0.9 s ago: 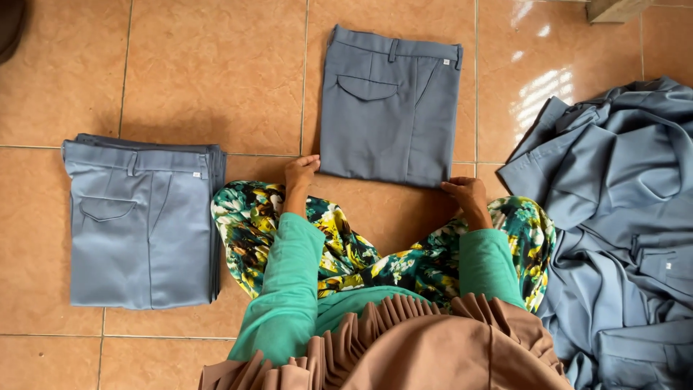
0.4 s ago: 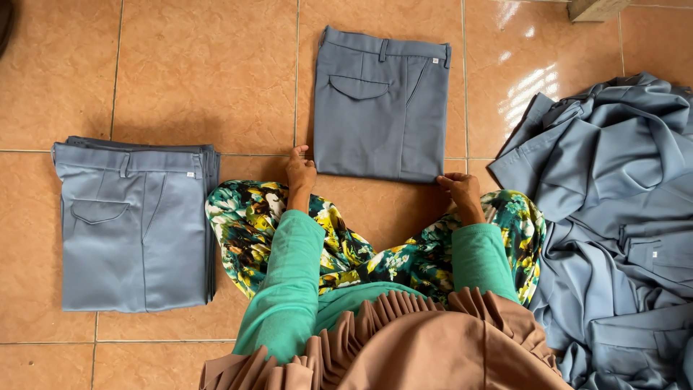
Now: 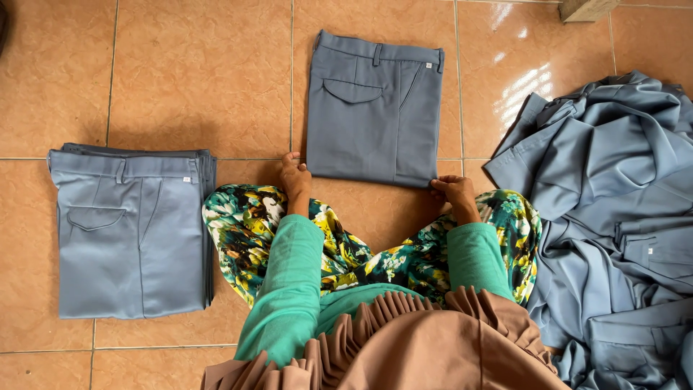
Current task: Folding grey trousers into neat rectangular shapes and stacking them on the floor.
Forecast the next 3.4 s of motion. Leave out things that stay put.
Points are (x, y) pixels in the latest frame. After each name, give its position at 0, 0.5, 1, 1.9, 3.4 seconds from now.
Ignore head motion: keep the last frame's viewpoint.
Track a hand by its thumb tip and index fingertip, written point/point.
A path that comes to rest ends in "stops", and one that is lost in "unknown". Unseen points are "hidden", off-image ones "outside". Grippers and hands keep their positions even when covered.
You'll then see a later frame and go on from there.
folded grey trousers: (374, 112) (374, 115) (370, 130) (261, 127) (98, 250)
left hand: (301, 163)/(297, 155) (377, 173)/(369, 181) (376, 184)/(356, 187) (199, 171)/(186, 158) (155, 227)/(119, 222)
right hand: (432, 180)/(435, 180) (428, 192)/(435, 176) (407, 177)/(412, 177) (321, 43)/(335, 46) (176, 202)/(150, 176)

